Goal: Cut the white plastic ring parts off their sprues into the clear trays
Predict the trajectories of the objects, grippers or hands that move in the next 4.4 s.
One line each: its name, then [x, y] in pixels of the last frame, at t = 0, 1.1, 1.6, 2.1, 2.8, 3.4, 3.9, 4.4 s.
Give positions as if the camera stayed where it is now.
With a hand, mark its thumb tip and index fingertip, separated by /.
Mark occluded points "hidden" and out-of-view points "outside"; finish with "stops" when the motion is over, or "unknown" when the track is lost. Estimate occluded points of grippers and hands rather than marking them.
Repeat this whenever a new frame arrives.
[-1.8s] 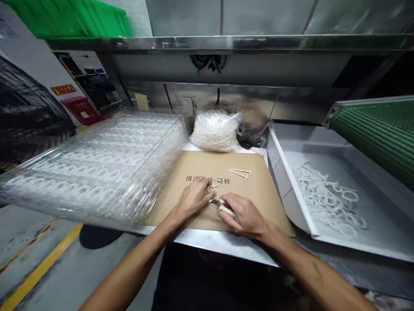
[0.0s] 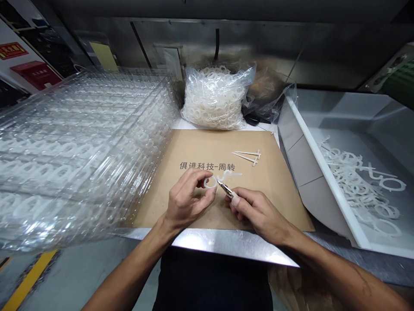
white plastic ring: [211, 181] [210, 181] [206, 194] outside hidden hidden hidden hidden
white plastic sprue: [228, 174] [271, 169] stops
left hand: [211, 184]/[213, 177] [211, 183]/[213, 175] [210, 199]/[207, 187] outside outside [100, 87]/[111, 81] [372, 172]/[374, 166] outside
right hand: [232, 197]/[236, 213] [234, 191]/[241, 208] [235, 195]/[232, 191] [230, 203]/[228, 193] [231, 203]/[229, 189] [224, 206]/[225, 194] [226, 204]/[231, 191] [227, 202]/[230, 195]

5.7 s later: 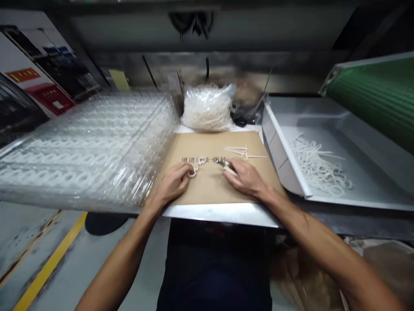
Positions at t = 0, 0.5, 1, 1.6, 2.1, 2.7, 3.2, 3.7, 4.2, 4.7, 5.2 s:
side cutters with cream handles: [226, 167] [231, 159] [233, 158] [231, 161] [235, 163] [213, 156] [209, 174] stops
white plastic sprue: [198, 163] [198, 163] [200, 164] [199, 166] [200, 166] [191, 155] [203, 166] [204, 169] [206, 170] [207, 171] [242, 159]
white plastic ring: [192, 173] [191, 174] [192, 172] [191, 174] [190, 174] [182, 160] [193, 172] stops
white plastic ring: [202, 161] [205, 159] [207, 158] [207, 161] [208, 163] [202, 153] [213, 164] [215, 166] [217, 168] [218, 169] [238, 156]
left hand: [187, 176]/[195, 175] [195, 178]/[193, 172] [193, 175]/[191, 171] [194, 178]/[190, 172] [193, 179]/[190, 171] [181, 165]/[181, 159] [193, 177]/[191, 168] [194, 177]/[192, 168] stops
right hand: [226, 173]/[226, 167] [230, 166]/[230, 160] [229, 165]/[230, 157] [231, 169]/[233, 162] [233, 172]/[234, 163] [213, 159]/[210, 163] [209, 175]/[214, 188] [209, 178]/[215, 190] [209, 178]/[216, 192] stops

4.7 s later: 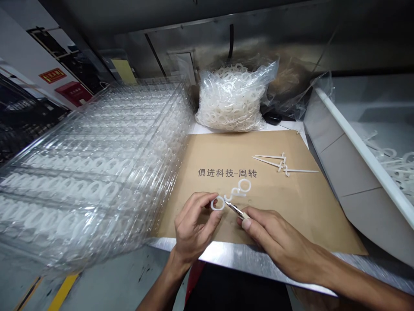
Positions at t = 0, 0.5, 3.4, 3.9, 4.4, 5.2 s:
side cutters with cream handles: [240, 213] [238, 210] hidden hidden hidden [229, 242]
white plastic sprue: [232, 194] [286, 181] [286, 181] [286, 181] [286, 181] [299, 184]
white plastic ring: [218, 203] [217, 201] [37, 141] [42, 123] [39, 136] hidden
white plastic ring: [245, 185] [274, 170] [274, 170] [274, 170] [274, 170] [282, 169]
left hand: [218, 209]/[217, 197] [219, 207]/[216, 197] [36, 142]/[48, 139] [35, 130]/[49, 125] [45, 136]/[48, 141] [280, 171]/[276, 167]

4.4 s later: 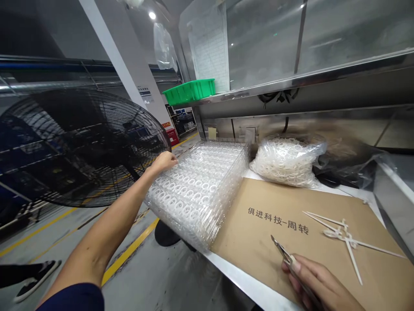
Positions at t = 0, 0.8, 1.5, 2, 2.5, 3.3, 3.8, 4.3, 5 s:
side cutters with cream handles: hidden [276, 283] [278, 282] [285, 276] [303, 250] [321, 246] [317, 245] [319, 248] [318, 249]
white plastic sprue: [351, 254] [364, 258] [312, 235] [292, 223] [288, 220] [305, 212] [313, 220] [319, 230] [320, 232]
white plastic ring: [331, 233] [342, 235] [290, 223] [283, 225] [280, 222] [289, 218] [294, 225] [297, 229] [298, 230]
left hand: [178, 162]/[177, 164] [337, 235]/[333, 230] [293, 221]/[295, 222] [281, 222]/[284, 221] [282, 227]/[278, 220] [284, 221]/[288, 215] [290, 228]/[294, 221] [292, 232]/[298, 224] [293, 233]/[299, 226]

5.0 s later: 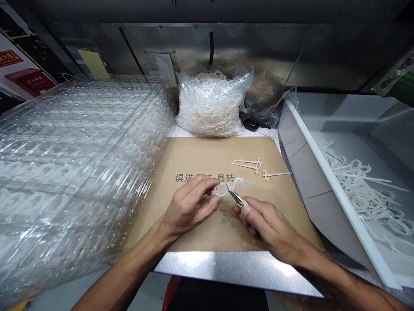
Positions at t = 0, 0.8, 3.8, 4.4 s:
side cutters with cream handles: [239, 200] [236, 202] [215, 246] [213, 266]
white plastic sprue: [241, 181] [275, 213] [275, 213] [261, 168]
left hand: [216, 194]/[221, 185] [216, 193]/[218, 185] [224, 194]/[225, 186] [249, 165]/[244, 168]
right hand: [242, 205]/[243, 224] [239, 205]/[249, 226] [222, 266]/[219, 237] [219, 290]/[223, 253]

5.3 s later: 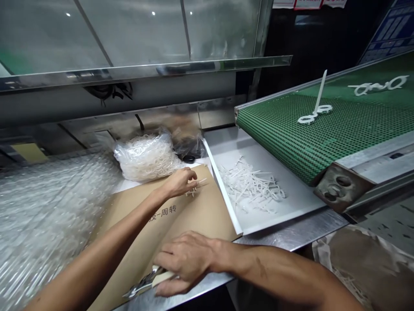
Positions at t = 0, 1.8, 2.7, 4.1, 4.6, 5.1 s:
side cutters with cream handles: [150, 281] [194, 197] [171, 212] [181, 210] [179, 212] [178, 214]
white sprue with two rings: hidden hidden [144, 220] [149, 225] [141, 226] [160, 235]
left hand: [196, 181]/[195, 181] [152, 214]/[159, 209] [148, 212]/[154, 205] [133, 246]/[143, 239] [138, 239]/[139, 241] [148, 247]/[151, 236]
right hand: [151, 303]/[163, 266] [197, 206]/[197, 195] [171, 218]/[177, 209] [180, 214]/[185, 208] [179, 219]/[182, 210] [176, 222]/[180, 211]

